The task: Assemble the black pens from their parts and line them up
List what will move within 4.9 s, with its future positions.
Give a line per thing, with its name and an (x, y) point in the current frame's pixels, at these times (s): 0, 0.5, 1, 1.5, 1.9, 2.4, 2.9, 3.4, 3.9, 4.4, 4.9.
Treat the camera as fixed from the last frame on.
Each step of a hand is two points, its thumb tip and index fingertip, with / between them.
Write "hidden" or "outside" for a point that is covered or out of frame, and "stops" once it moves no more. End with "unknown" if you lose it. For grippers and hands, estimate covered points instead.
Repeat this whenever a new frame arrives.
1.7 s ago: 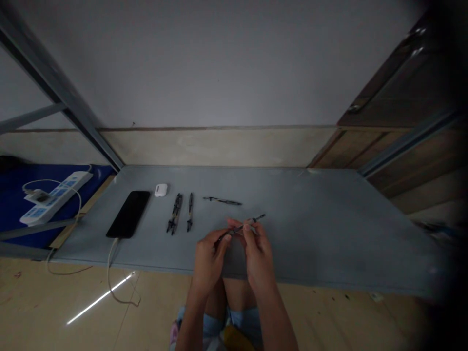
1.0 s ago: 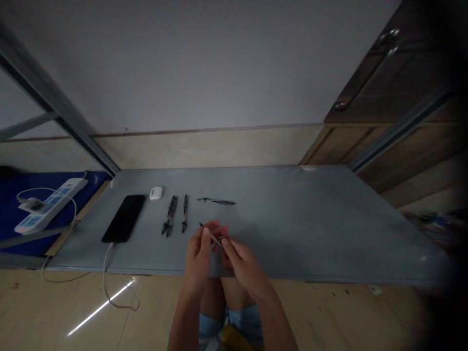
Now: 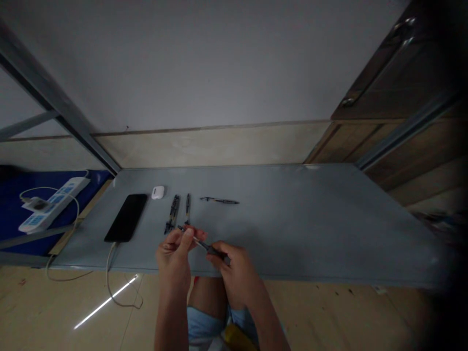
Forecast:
black pen (main barrel with clicker): (203, 245) (213, 240) (224, 241) (225, 237) (223, 235) (224, 232) (221, 232) (212, 233) (211, 234) (211, 234) (215, 236)
black pen front grip section: (217, 253) (234, 241) (239, 239) (239, 235) (235, 234) (236, 231) (237, 230) (257, 228) (259, 217) (248, 208) (244, 209)
left hand: (191, 228)/(189, 235) (203, 229)/(197, 248) (226, 241)/(226, 241) (226, 238)/(229, 237) (222, 235)/(224, 239) (225, 234)/(227, 235) (224, 232)/(225, 233) (218, 230)/(220, 234) (216, 230)/(218, 235) (217, 230)/(218, 235) (223, 233)/(221, 237)
right hand: (209, 253)/(210, 255) (227, 244)/(227, 239) (239, 231)/(238, 227) (236, 236)/(233, 230) (233, 237)/(229, 229) (234, 233)/(229, 231) (240, 232)/(233, 230) (257, 230)/(254, 227) (261, 225)/(259, 218) (247, 225)/(244, 212) (245, 230)/(245, 245)

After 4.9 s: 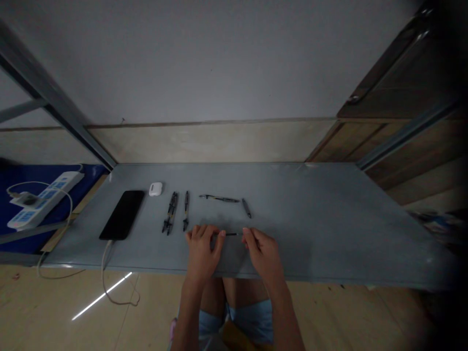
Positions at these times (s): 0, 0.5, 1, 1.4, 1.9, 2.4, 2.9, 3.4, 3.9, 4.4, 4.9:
black pen (main barrel with clicker): (214, 235) (216, 237) (207, 237) stops
left hand: (222, 232)/(220, 237) (226, 235)/(221, 237) (216, 230)/(215, 239) (214, 228)/(214, 237) stops
right hand: (245, 230)/(244, 245) (240, 235)/(239, 242) (247, 233)/(245, 237) (246, 233)/(243, 236) (245, 233)/(244, 237) (246, 232)/(246, 240) (246, 232)/(246, 244) (245, 236)/(243, 242) (245, 236)/(242, 237) stops

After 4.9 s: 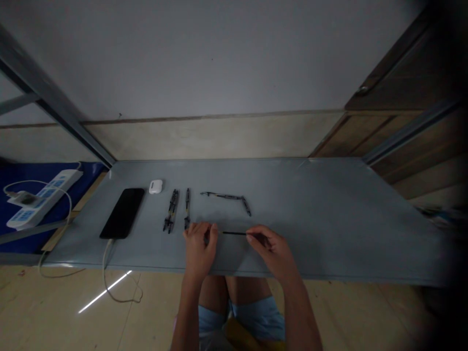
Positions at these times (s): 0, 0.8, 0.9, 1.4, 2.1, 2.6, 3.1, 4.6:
black pen (main barrel with clicker): (207, 235) (208, 237) (212, 239) (220, 242) (212, 233) (213, 233) (219, 235) (230, 241)
black pen front grip section: (246, 206) (246, 206) (246, 206) (246, 206) (254, 209) (254, 223) (245, 230) (247, 241)
left hand: (215, 226)/(215, 237) (217, 228)/(217, 238) (222, 231)/(222, 239) (231, 236)/(230, 240) (220, 230)/(221, 232) (220, 230)/(220, 232) (225, 233)/(226, 235) (237, 241)/(238, 236)
right hand: (248, 235)/(246, 234) (247, 236)/(245, 238) (245, 238)/(243, 242) (240, 238)/(237, 245) (251, 218)/(246, 208) (261, 221)/(255, 219) (252, 225)/(246, 225) (243, 233)/(248, 250)

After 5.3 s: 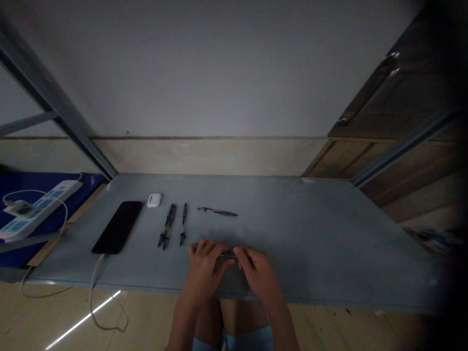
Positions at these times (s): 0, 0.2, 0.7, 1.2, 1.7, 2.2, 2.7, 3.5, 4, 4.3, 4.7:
black pen (main barrel with clicker): (224, 254) (225, 255) (218, 242) (212, 241) (206, 243) (207, 243) (239, 244) (257, 251) (254, 252) (249, 251) (248, 251)
left hand: (231, 258)/(231, 252) (232, 259)/(231, 253) (200, 235)/(198, 225) (193, 232)/(201, 229) (186, 233)/(195, 232) (188, 233)/(195, 232) (226, 246)/(231, 233) (235, 253)/(236, 250) (198, 237)/(212, 240) (200, 236)/(217, 241) (198, 236)/(220, 242)
right hand: (235, 249)/(240, 265) (234, 250)/(237, 263) (238, 248)/(235, 250) (231, 246)/(228, 250) (223, 248)/(222, 260) (221, 248)/(221, 262) (236, 255)/(234, 244) (278, 244)/(264, 250) (285, 246)/(280, 261) (276, 244)/(272, 258) (275, 242)/(269, 257)

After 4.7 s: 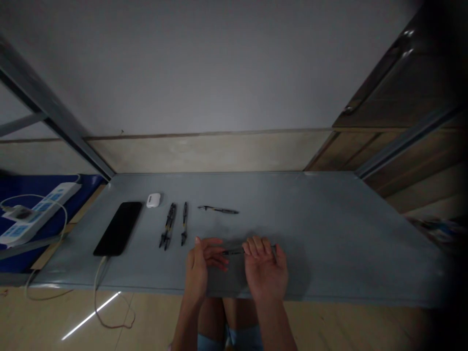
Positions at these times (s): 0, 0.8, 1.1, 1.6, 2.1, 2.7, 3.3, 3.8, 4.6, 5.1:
black pen (main barrel with clicker): (249, 251) (248, 250) (247, 251) (247, 252) (248, 250) (247, 251) (243, 252) (200, 248) (201, 233) (205, 236)
left hand: (198, 237)/(221, 242) (196, 236)/(221, 243) (194, 237)/(220, 243) (194, 237)/(220, 243) (194, 237)/(219, 243) (194, 237)/(219, 244) (230, 258)/(231, 253) (185, 241)/(186, 241) (207, 249)/(207, 245) (202, 247)/(204, 244)
right hand: (277, 241)/(271, 256) (276, 243)/(271, 255) (275, 243)/(270, 253) (273, 243)/(270, 253) (276, 243)/(269, 252) (274, 243)/(270, 256) (275, 238)/(265, 248) (224, 248)/(222, 263) (205, 263)/(204, 270) (204, 268)/(204, 271)

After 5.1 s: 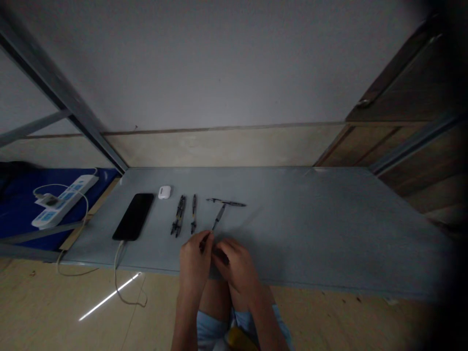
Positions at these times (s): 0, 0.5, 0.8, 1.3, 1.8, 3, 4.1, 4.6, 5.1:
black pen (main barrel with clicker): (215, 224) (179, 214) (187, 212) (185, 211) (185, 211) (190, 215) stops
black retractable pen: (227, 202) (227, 202) (227, 202) (227, 202) (227, 202) (236, 213) (250, 233) (250, 235) (246, 233)
left hand: (212, 235)/(213, 233) (179, 220)/(177, 218) (185, 218)/(182, 220) (185, 219)/(182, 225) (183, 218)/(180, 225) (165, 227)/(175, 231) (247, 237)/(249, 243) (244, 237)/(246, 255) (243, 237)/(248, 242)
right hand: (213, 254)/(214, 257) (218, 244)/(223, 256) (218, 242)/(225, 256) (219, 241)/(227, 255) (221, 241)/(229, 255) (242, 215)/(242, 213) (258, 222)/(250, 229) (256, 227)/(249, 232) (255, 226)/(247, 230)

